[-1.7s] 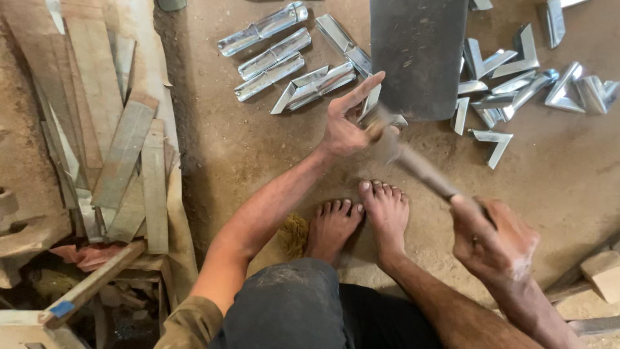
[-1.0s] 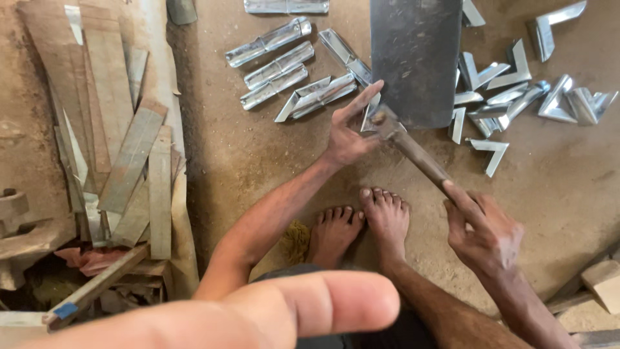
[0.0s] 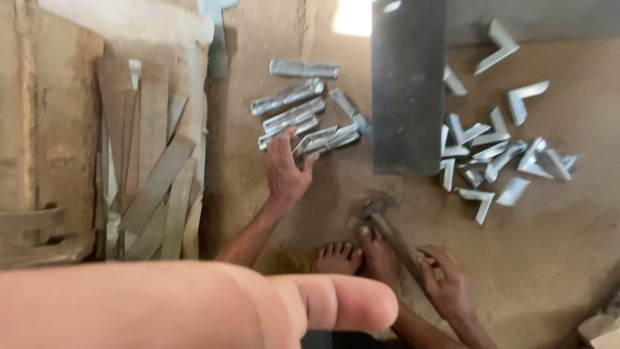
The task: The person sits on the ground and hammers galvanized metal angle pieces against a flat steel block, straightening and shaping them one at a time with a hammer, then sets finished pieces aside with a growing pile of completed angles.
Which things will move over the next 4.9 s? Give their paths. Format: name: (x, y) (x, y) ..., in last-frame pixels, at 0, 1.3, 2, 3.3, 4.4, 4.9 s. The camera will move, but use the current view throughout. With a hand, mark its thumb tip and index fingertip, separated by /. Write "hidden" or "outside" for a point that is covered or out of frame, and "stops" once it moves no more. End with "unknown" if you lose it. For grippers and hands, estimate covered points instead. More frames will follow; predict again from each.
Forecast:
wooden-handled hammer: (395, 238) (402, 253) (402, 253) (422, 207) (463, 204) (474, 203)
galvanized metal angle piece: (308, 139) (392, 203) (401, 226) (381, 160) (371, 153) (404, 128)
left hand: (317, 154)/(297, 129) (376, 177)/(392, 172) (381, 259)/(409, 196) (383, 184)/(377, 130) (383, 184)/(375, 126) (420, 169)/(420, 100)
right hand: (423, 261)/(421, 247) (393, 221)/(404, 201) (397, 242)/(395, 249) (434, 242)/(444, 223) (465, 246)/(488, 223) (478, 255)/(502, 224)

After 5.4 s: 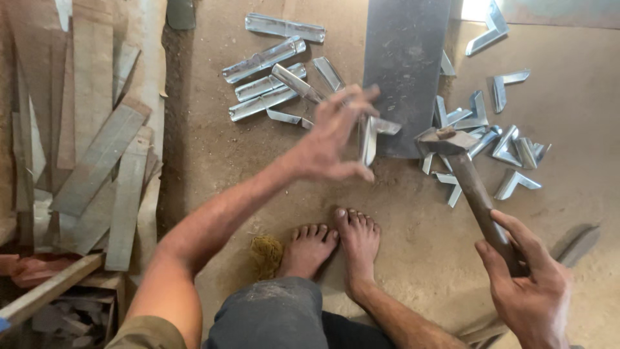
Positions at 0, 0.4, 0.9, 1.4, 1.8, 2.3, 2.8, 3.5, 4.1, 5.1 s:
wooden-handled hammer: (472, 189) (448, 161) (433, 174) (442, 199) (435, 176) (439, 174) (439, 145) (418, 196) (429, 184) (408, 210)
galvanized metal angle piece: (374, 133) (389, 122) (380, 123) (375, 132) (380, 126) (377, 131) (383, 128) (356, 137) (348, 148) (354, 145)
left hand: (376, 179)/(376, 109) (376, 172)/(393, 76) (365, 173)/(389, 68) (399, 114)/(402, 64) (373, 173)/(384, 75) (367, 173)/(388, 80) (365, 171)/(390, 78) (363, 162)/(355, 121) (356, 158)/(350, 130) (376, 170)/(364, 114)
right hand: (478, 244)/(501, 209) (451, 206)/(473, 182) (431, 210)/(450, 192) (445, 219)/(458, 212) (446, 201)/(460, 193) (437, 211)/(456, 193) (438, 199)/(455, 172) (427, 235)/(442, 212) (434, 226)/(446, 202) (426, 244)/(439, 228)

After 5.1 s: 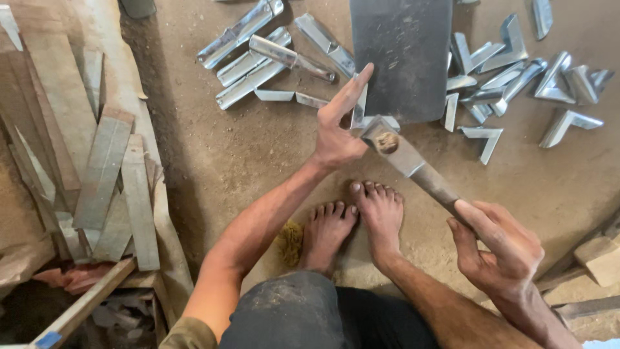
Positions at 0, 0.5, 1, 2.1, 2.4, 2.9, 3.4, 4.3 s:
wooden-handled hammer: (428, 180) (418, 152) (383, 195) hidden hidden (395, 192) (432, 190) (419, 155)
galvanized metal angle piece: (360, 111) (361, 109) (513, 52) stops
galvanized metal angle piece: (292, 58) (292, 58) (305, 61) (386, 169) (395, 184) (368, 168) (370, 114) (366, 110)
left hand: (388, 137)/(366, 74) (387, 128)/(367, 67) (330, 73)/(324, 3) (402, 148)/(401, 141) (376, 217)/(400, 147) (363, 184)/(344, 130) (371, 136)/(353, 63) (371, 133)/(359, 74)
right hand: (452, 215)/(464, 200) (441, 194)/(445, 173) (405, 226)/(408, 212) (385, 188)/(398, 171) (386, 200)/(383, 182) (391, 211)/(409, 184) (451, 232)/(464, 211) (440, 197)/(450, 175)

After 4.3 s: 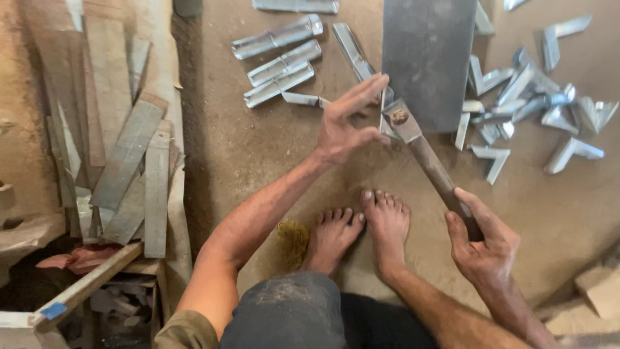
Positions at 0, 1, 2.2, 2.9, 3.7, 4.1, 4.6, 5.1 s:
wooden-handled hammer: (431, 167) (497, 163) (470, 117) (466, 149) (461, 169) (466, 112) (468, 113) (443, 177)
galvanized metal angle piece: (387, 116) (417, 69) (415, 96) (407, 94) (414, 92) (411, 93) (411, 91) (379, 114)
left hand: (387, 141)/(382, 84) (420, 132)/(437, 25) (403, 150)/(416, 44) (390, 149)/(417, 47) (394, 150)/(411, 36) (394, 146)/(411, 37) (394, 150)/(414, 46) (400, 141)/(377, 95)
right hand: (449, 209)/(460, 187) (493, 219)/(524, 191) (480, 168)/(500, 145) (485, 186)/(500, 180) (467, 188)/(484, 181) (479, 178)/(499, 150) (482, 172)/(502, 142) (464, 223)/(476, 202)

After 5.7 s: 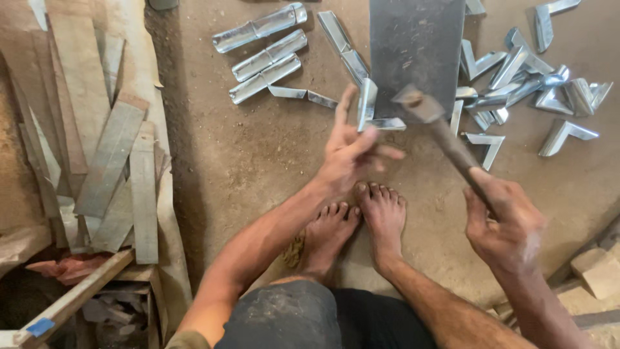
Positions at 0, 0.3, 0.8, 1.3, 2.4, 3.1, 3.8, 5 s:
wooden-handled hammer: (453, 147) (458, 160) (438, 169) (425, 154) hidden hidden (418, 207) (423, 162)
galvanized metal angle piece: (369, 113) (365, 113) (367, 109) (367, 108) hidden (485, 64) stops
galvanized metal angle piece: (306, 94) (306, 94) (306, 94) (306, 94) (364, 140) (411, 181) (382, 115) (379, 102)
left hand: (371, 135)/(360, 88) (383, 143)/(382, 117) (377, 130)/(372, 82) (382, 129)/(369, 75) (365, 98)/(365, 90) (392, 218)/(413, 142) (390, 139)/(372, 70) (384, 132)/(377, 70)
right hand: (466, 189)/(476, 170) (467, 204)/(484, 186) (453, 205)/(466, 189) (452, 197)/(454, 180) unknown

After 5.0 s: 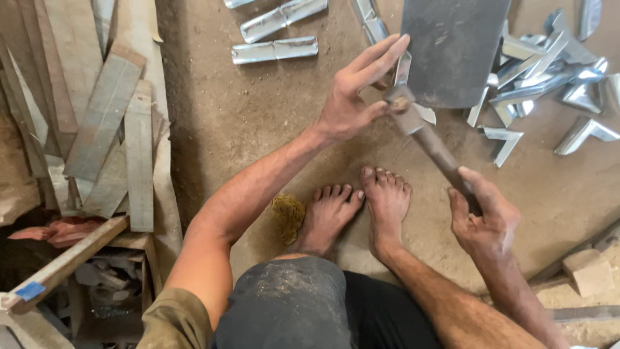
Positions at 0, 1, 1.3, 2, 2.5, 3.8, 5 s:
wooden-handled hammer: (436, 150) (516, 145) (532, 146) (540, 120) (499, 91) (476, 148) (488, 139)
galvanized metal angle piece: (403, 82) (442, 18) (432, 85) (433, 56) (431, 59) (433, 57) (394, 103)
left hand: (399, 115)/(403, 45) (438, 73)/outside (452, 123)/(464, 39) (406, 126)/outside (406, 130)/outside (399, 124)/outside (406, 142)/(402, 101)
right hand: (457, 194)/(472, 174) (492, 200)/(538, 178) (534, 223)/(571, 189) (532, 183)/(565, 163) (500, 160)/(522, 140) (480, 168)/(502, 163) (484, 195)/(519, 169)

